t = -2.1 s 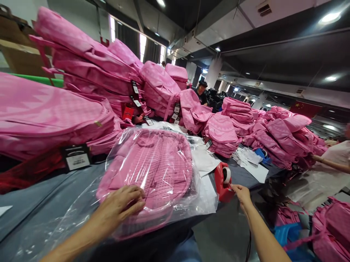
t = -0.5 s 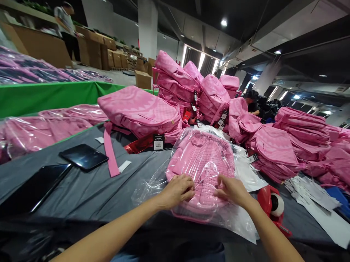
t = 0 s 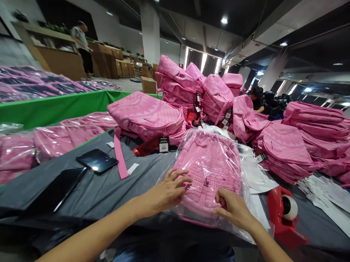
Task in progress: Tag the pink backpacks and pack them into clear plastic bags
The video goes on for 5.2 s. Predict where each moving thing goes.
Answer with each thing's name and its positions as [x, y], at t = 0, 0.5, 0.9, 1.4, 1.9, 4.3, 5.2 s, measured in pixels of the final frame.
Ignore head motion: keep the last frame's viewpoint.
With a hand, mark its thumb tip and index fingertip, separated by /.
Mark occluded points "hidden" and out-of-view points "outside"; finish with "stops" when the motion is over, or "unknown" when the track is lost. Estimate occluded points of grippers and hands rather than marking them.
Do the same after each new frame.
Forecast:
pink backpack in clear plastic bag: [209, 173] [209, 175] [205, 174] [205, 175] [206, 173] [23, 49] outside
pink patterned backpack: [147, 115] [147, 115] [147, 115] [147, 115] [147, 115] [147, 115] [177, 98]
black hang tag with barcode: [164, 145] [164, 145] [164, 145] [164, 145] [164, 145] [164, 145] [176, 136]
left hand: [185, 202]/[186, 198] [183, 186]/[179, 190] [184, 186]/[181, 189] [181, 185]/[182, 187] [182, 187]/[180, 189] [135, 178]/[137, 174] [124, 177]/[135, 171]
right hand: [210, 205]/[219, 204] [285, 215]/[286, 216] [301, 223]/[296, 230] [305, 246]/[304, 259] [224, 209]/[232, 212] [143, 119]/[144, 112] [177, 47]/[182, 58]

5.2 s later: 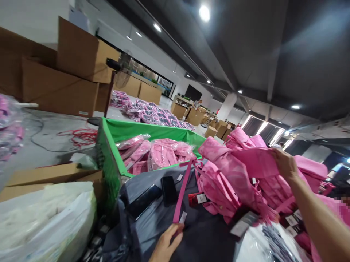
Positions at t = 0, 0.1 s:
pink patterned backpack: [249, 175] [275, 201]
black hang tag with barcode: [243, 222] [298, 253]
left hand: [183, 233]/[187, 228] [182, 217]/[193, 208]
right hand: [270, 147]/[269, 152] [311, 170]/[304, 168]

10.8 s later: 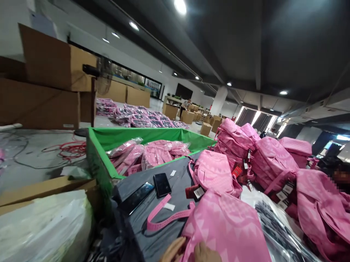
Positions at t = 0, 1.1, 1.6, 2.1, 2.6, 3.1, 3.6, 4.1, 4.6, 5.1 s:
pink patterned backpack: [225, 229] outside outside outside outside outside outside outside outside outside
right hand: [196, 257]/[193, 252] [212, 230]/[210, 228] outside outside outside unknown

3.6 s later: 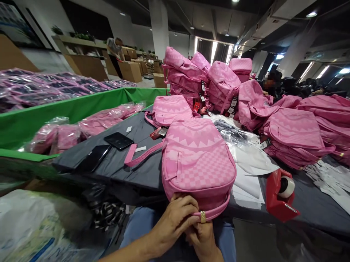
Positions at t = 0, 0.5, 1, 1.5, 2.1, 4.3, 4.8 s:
pink patterned backpack: [198, 162] [194, 165] [206, 168] [207, 157] [195, 153] [201, 148] [201, 148]
thin white wrapping sheet: [248, 188] [248, 188] [248, 188] [248, 188] [248, 188] [209, 216] [213, 201]
black hang tag with barcode: hidden hidden hidden hidden [204, 204] [204, 204] [191, 200]
left hand: [202, 219]/[203, 222] [193, 229]/[187, 232] [171, 177]/[172, 164] [198, 178]/[204, 179] [192, 189]/[194, 178] [200, 215]/[207, 216] [195, 193]/[192, 187]

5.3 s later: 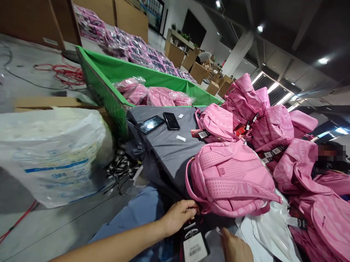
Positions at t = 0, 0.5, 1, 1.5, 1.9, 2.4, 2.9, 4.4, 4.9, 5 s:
thin white wrapping sheet: [220, 234] [209, 221] [212, 221] [212, 221] [212, 222] [207, 222] [201, 213] [205, 212] hidden hidden
black hang tag with barcode: [194, 244] [206, 245] [196, 234] [193, 245] [191, 247] [191, 235] [191, 228] hidden hidden hidden
left hand: [197, 211]/[198, 217] [195, 246]/[203, 245] [193, 218]/[201, 208] [190, 225]/[201, 216] [196, 220]/[201, 218] [200, 213]/[199, 211] [201, 204]/[200, 201] [204, 210]/[204, 216] [202, 221]/[208, 217] [203, 223]/[207, 222]
right hand: [229, 236]/[219, 236] [211, 215]/[208, 216] [208, 215]/[210, 217] [209, 214]/[210, 218] [208, 214]/[209, 217] [217, 218]/[216, 216] [209, 204]/[209, 206] [206, 213]/[204, 215] unknown

